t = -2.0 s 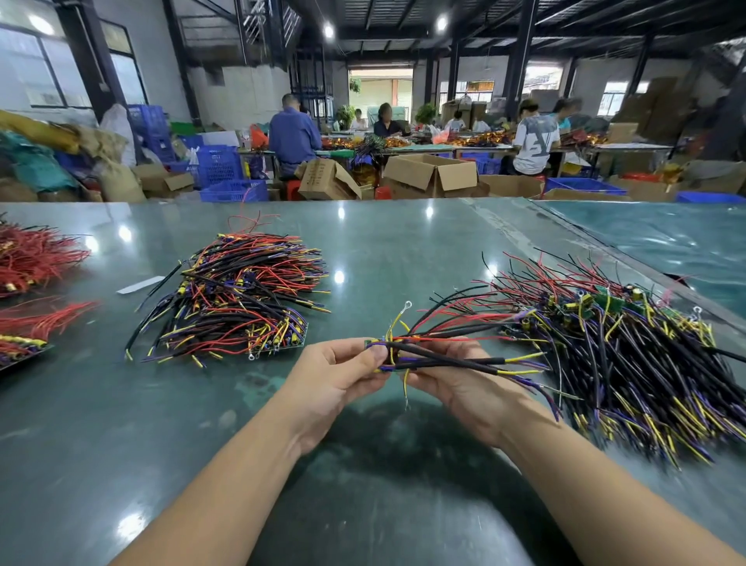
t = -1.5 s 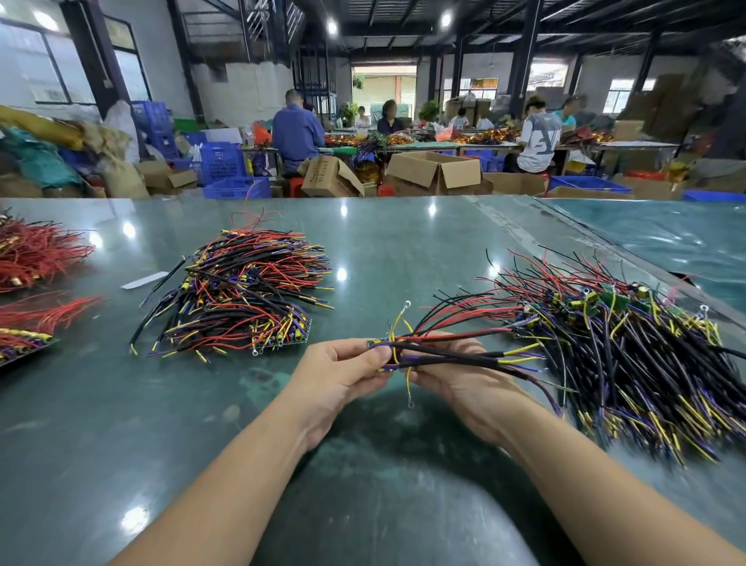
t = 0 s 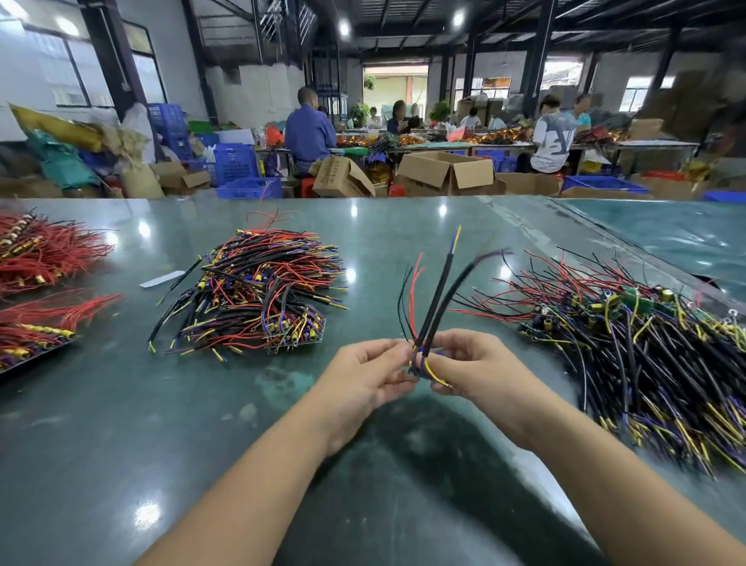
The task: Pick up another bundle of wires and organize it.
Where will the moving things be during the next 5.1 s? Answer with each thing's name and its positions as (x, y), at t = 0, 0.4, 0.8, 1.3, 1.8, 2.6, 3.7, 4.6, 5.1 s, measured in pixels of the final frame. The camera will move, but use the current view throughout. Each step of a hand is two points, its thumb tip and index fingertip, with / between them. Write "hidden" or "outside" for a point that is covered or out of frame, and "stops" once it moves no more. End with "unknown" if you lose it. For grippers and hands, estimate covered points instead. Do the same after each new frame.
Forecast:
wired circuit board with black cable: (425, 350) (418, 357) (424, 358) (442, 337) (440, 336) (420, 376) (426, 323) (476, 320) (459, 331)
wired circuit board with black cable: (416, 344) (405, 359) (407, 362) (373, 339) (297, 323) stops
left hand: (410, 347)/(423, 351) (414, 367)/(431, 353) (430, 374)/(430, 351) (399, 345)/(399, 333) (369, 328)/(366, 353) (416, 374)/(424, 371) (364, 318)/(384, 315) (371, 353)/(373, 351) (368, 332)/(371, 324)
right hand: (412, 360)/(409, 354) (409, 348)/(412, 347) (425, 359)/(419, 362) (441, 342)/(433, 344) (440, 333)/(435, 335) (409, 361)/(404, 371) (465, 312)/(459, 310) (517, 308)/(533, 304) (491, 304)/(495, 295)

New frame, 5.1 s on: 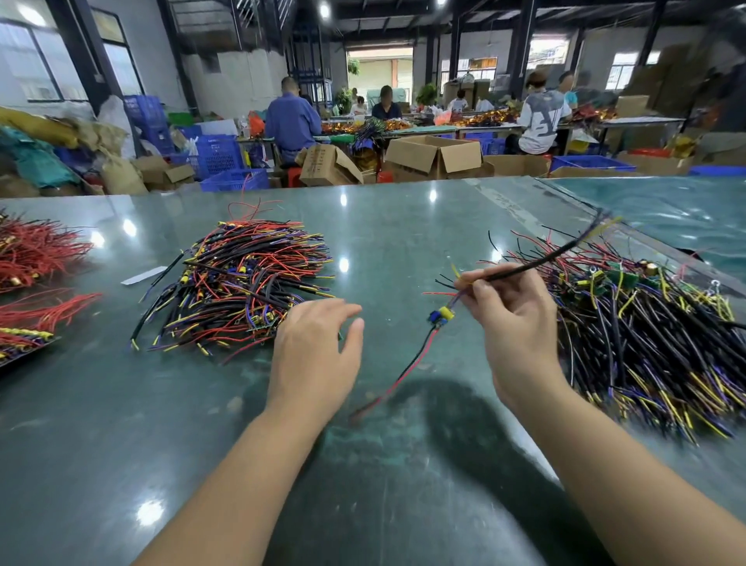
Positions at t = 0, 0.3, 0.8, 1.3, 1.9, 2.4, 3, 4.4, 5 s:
wired circuit board with black cable: (445, 313) (401, 335) (396, 340) (382, 327) (375, 335) (376, 336) (394, 356) (391, 340) (399, 350)
left hand: (354, 318)/(357, 310) (413, 347)/(404, 352) (389, 314)/(405, 345) (383, 328)/(395, 332) (391, 339)/(383, 340) (395, 342)/(391, 339) (391, 341)/(397, 363) (389, 340)/(388, 354) (401, 347)/(404, 360)
right hand: (477, 284)/(480, 274) (427, 303)/(427, 296) (424, 315)/(418, 312) (419, 312)/(418, 310) (404, 322)/(407, 318) (398, 323)/(411, 322) (401, 333)/(418, 338) (498, 281)/(473, 291) (512, 298)/(513, 298)

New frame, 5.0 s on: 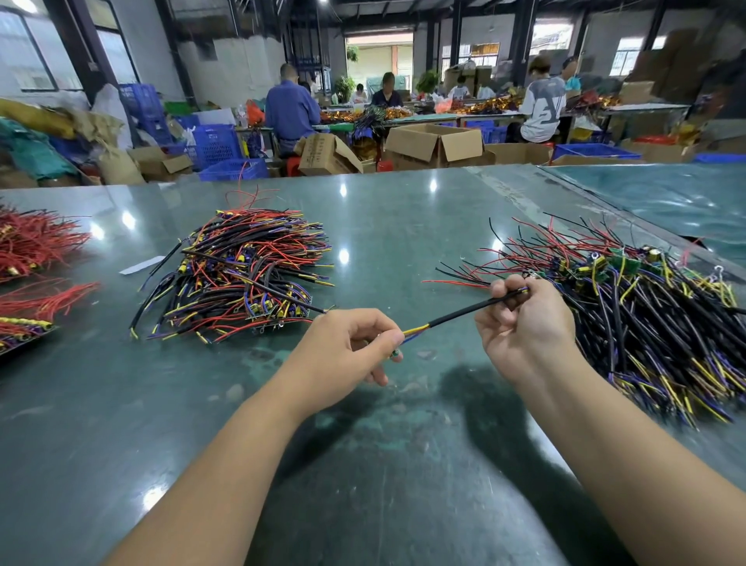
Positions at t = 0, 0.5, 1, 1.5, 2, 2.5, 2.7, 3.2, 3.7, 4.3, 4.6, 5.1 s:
wired circuit board with black cable: (399, 337) (379, 334) (384, 330) (625, 278) hidden hidden hidden hidden hidden hidden hidden hidden
wired circuit board with black cable: (283, 303) (283, 303) (283, 303) (283, 303) (307, 316) (409, 341) (423, 329) (389, 322) (384, 315) (367, 315) (366, 323) (393, 326)
left hand: (400, 333)/(403, 347) (382, 331)/(383, 344) (385, 318)/(392, 301) (318, 290)/(319, 253) (329, 327)/(331, 319) (401, 355)/(412, 339) (387, 324)/(392, 301) (383, 312)/(393, 321) (384, 305)/(372, 311) (356, 288)/(345, 297) (368, 293)/(352, 287) (385, 307)/(384, 293)
right hand: (512, 284)/(514, 283) (442, 283)/(465, 237) (397, 330)/(410, 343) (629, 276)/(684, 234) (419, 332)/(408, 309) (404, 325)/(398, 331) (421, 317)/(416, 307) (395, 315)/(395, 310) (405, 307)/(402, 303) (389, 321)/(396, 325) (378, 318)/(400, 349) (399, 307)/(389, 340)

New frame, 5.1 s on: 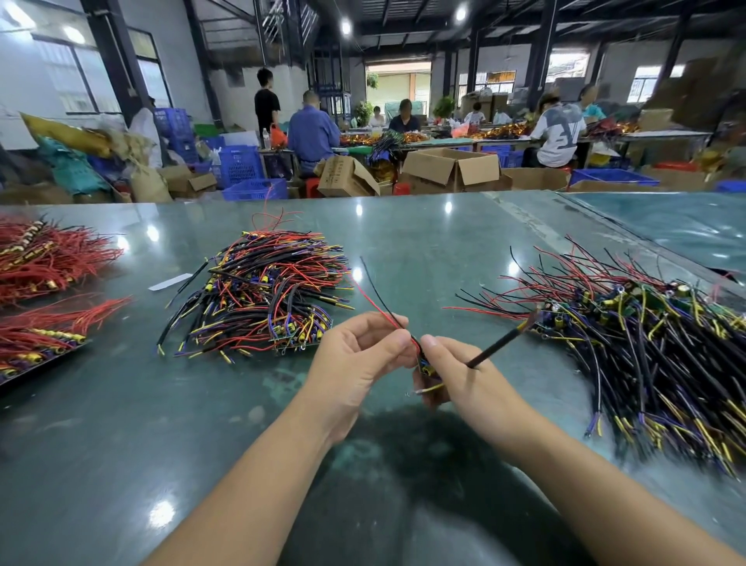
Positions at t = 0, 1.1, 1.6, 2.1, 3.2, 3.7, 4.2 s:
wired circuit board with black cable: (429, 368) (413, 371) (425, 384) (453, 354) (419, 346) (402, 354) (403, 332)
left hand: (409, 337)/(408, 323) (394, 323)/(412, 355) (320, 300)/(352, 332) (291, 285)/(354, 309) (409, 341)/(408, 329) (406, 343)/(404, 336) (391, 326)/(389, 314)
right hand: (422, 336)/(411, 369) (400, 360)/(416, 390) (394, 376)/(420, 399) (423, 339)/(439, 372) (410, 353)/(419, 370) (410, 372)/(418, 374) (423, 352)/(431, 345)

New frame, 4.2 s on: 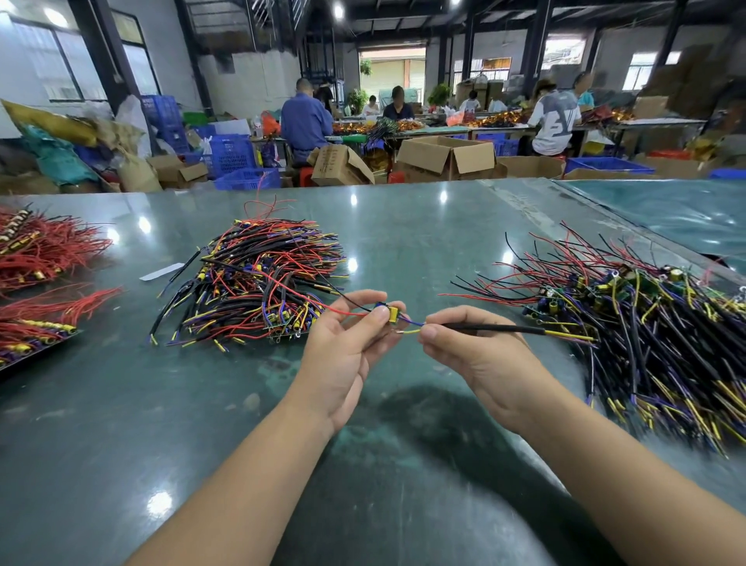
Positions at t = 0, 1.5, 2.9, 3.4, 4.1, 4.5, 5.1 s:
wired circuit board with black cable: (399, 316) (404, 333) (388, 328) (391, 329) (378, 304) (401, 322) (559, 283)
left hand: (387, 311)/(385, 298) (409, 331)/(407, 323) (395, 330)/(397, 322) (396, 333)/(398, 325) (379, 313)/(383, 299) (399, 323)/(394, 310) (306, 307)/(319, 288)
right hand: (419, 337)/(427, 329) (423, 328)/(431, 328) (519, 283)/(481, 299) (538, 275)/(496, 299) (401, 342)/(393, 359) (441, 329)/(411, 299) (489, 332)/(488, 309)

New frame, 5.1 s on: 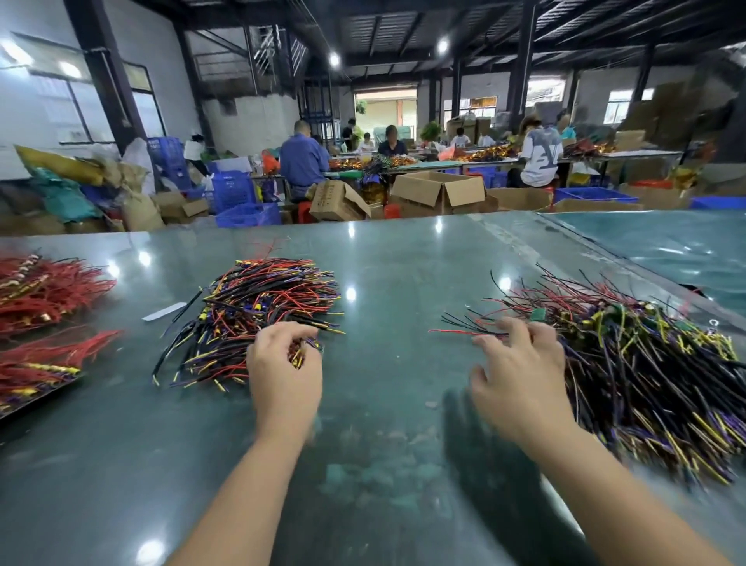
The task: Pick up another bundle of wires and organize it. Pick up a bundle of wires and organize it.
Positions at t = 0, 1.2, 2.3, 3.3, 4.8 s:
wired circuit board with black cable: (303, 348) (416, 353) (410, 368) (402, 370) (428, 372)
wired circuit board with black cable: (294, 347) (407, 343) (394, 368) (384, 367) (318, 333)
left hand: (302, 346)/(315, 329) (427, 380)/(416, 332) (403, 375)/(409, 375) (391, 367)/(393, 370) (317, 328)/(333, 339)
right hand: (476, 367)/(476, 344) (411, 362)/(399, 354) (413, 373)/(403, 369) (396, 386)/(415, 377) (430, 356)/(423, 361)

